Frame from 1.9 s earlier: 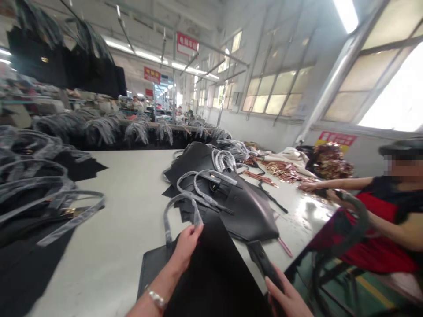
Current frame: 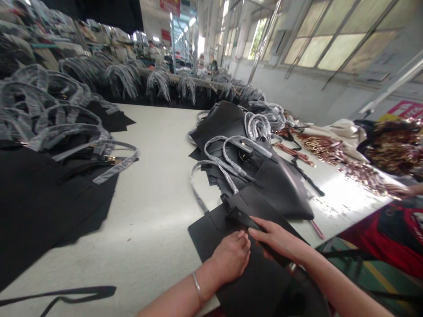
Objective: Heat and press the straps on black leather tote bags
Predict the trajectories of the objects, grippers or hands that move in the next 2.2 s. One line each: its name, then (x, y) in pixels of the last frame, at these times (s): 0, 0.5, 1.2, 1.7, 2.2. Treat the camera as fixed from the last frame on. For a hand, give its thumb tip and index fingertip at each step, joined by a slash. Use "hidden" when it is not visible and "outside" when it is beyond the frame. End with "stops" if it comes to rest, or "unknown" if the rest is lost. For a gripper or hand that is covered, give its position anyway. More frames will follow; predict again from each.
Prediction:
black handheld tool with hose: (256, 231) (247, 221) (241, 235) (238, 225) (265, 220)
black tote panel with wrapped handle: (243, 260) (244, 255) (245, 256) (244, 254) (214, 250)
left hand: (251, 253)/(253, 243) (253, 259)/(252, 252) (254, 271)/(246, 271) (250, 274)/(247, 262) (231, 260)/(232, 236)
right hand: (248, 229)/(242, 219) (242, 222)/(240, 210) (240, 243)/(230, 229) (234, 229)/(229, 212) (258, 213)/(256, 212)

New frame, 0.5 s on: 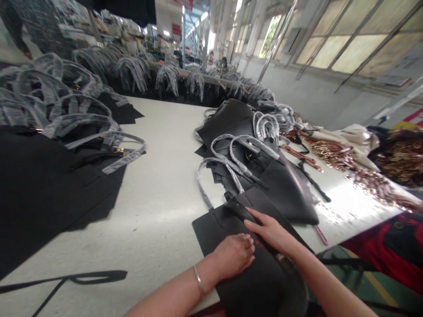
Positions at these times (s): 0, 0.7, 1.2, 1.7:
black handheld tool with hose: (252, 222) (247, 235) (244, 225) (272, 222)
black tote panel with wrapped handle: (247, 255) (248, 257) (247, 254) (217, 247)
left hand: (257, 260)/(256, 253) (257, 272)/(248, 271) (252, 275)/(249, 262) (234, 259)/(236, 236)
right hand: (248, 222)/(245, 210) (246, 243)/(235, 228) (241, 229)/(235, 211) (265, 214)/(262, 213)

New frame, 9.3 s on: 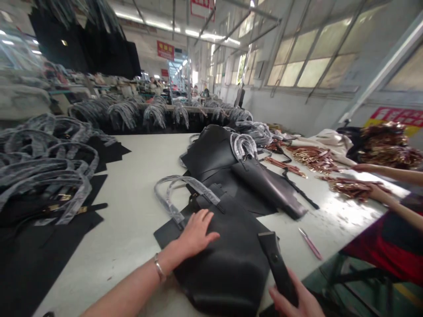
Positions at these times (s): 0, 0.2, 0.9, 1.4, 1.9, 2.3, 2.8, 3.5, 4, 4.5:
black handheld tool with hose: (278, 267) (271, 259) (252, 237) (250, 222) (241, 238) (233, 232) (239, 227) (212, 246) (210, 246) (207, 255)
black tote panel with wrapped handle and buckle: (223, 258) (221, 262) (197, 275) (197, 266) (202, 263) (198, 260) (198, 266) (183, 283) (183, 285) (203, 289)
left hand: (216, 233)/(213, 214) (217, 270)/(223, 243) (222, 271)/(225, 245) (217, 240)/(221, 234) (216, 226)/(221, 216) (213, 218)/(219, 216) (210, 215)/(217, 213) (187, 285)/(193, 258) (192, 285)/(195, 260) (214, 291)/(219, 273)
right hand: (271, 284)/(272, 267) (264, 273)/(272, 254) (239, 228)/(246, 235) (239, 214)/(244, 218) (231, 238)/(234, 240) (224, 228)/(231, 233) (226, 221)/(233, 226) (200, 249)/(205, 249) (200, 247)/(205, 241) (198, 260)/(203, 260)

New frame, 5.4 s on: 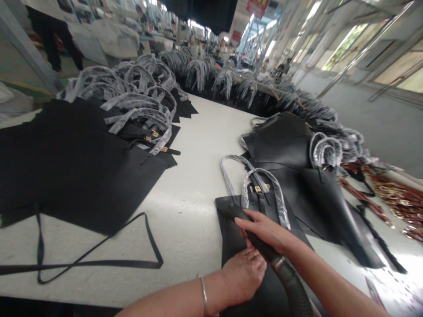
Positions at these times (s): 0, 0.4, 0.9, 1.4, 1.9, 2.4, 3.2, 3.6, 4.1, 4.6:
black handheld tool with hose: (250, 231) (252, 233) outside (360, 305) (348, 285) (343, 280) (345, 292) outside (326, 276) (321, 259)
black tote panel with wrapped handle and buckle: (268, 269) (270, 271) (251, 234) (251, 251) (250, 257) (253, 261) (234, 268) (263, 290) (254, 268) (255, 265)
left hand: (264, 278)/(267, 264) (271, 285)/(264, 263) (251, 223)/(252, 214) (245, 240)/(249, 229) (239, 246)/(245, 235) (227, 226)/(230, 215) (312, 168)/(282, 150) (286, 252)/(281, 246) (264, 271)/(273, 255) (265, 272)/(275, 256)
right hand: (238, 220)/(241, 225) (242, 226)/(240, 218) (363, 301)/(363, 310) (349, 284)/(348, 291) (338, 260)/(339, 267) (332, 264)/(332, 267) (347, 301)/(335, 279) (356, 314)/(342, 287) (310, 248)/(306, 251) (307, 236)/(304, 238)

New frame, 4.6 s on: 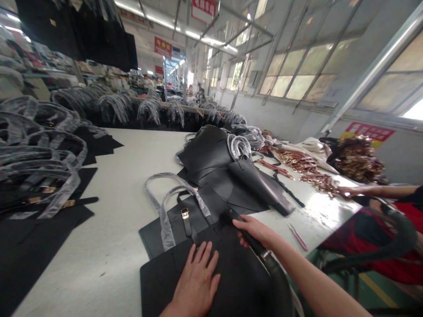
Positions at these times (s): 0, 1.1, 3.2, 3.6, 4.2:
black handheld tool with hose: (247, 233) (232, 262) (227, 238) (231, 249) (221, 289)
black tote panel with wrapped handle and buckle: (205, 277) (210, 297) hidden hidden outside
left hand: (216, 277)/(220, 254) (219, 300)/(218, 298) unknown
right hand: (233, 221)/(235, 223) (224, 258)/(222, 254) (222, 270)/(238, 242) (231, 270)/(240, 241) (220, 309)/(215, 269)

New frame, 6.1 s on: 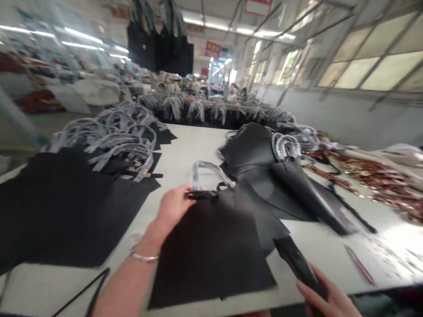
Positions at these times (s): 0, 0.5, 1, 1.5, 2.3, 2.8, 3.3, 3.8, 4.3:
black handheld tool with hose: hidden (323, 279) (315, 270) (306, 258) (325, 251) (330, 252) (290, 252) (270, 254) (271, 248)
black tote panel with wrapped handle and buckle: (211, 247) (160, 216) stops
black tote panel with wrapped handle and buckle: (258, 216) (245, 234) (257, 271) (255, 270) (253, 268) (256, 276) (260, 285) (267, 292) (270, 289)
left hand: (192, 201)/(191, 193) (243, 211)/(237, 197) (270, 288)/(273, 254) unknown

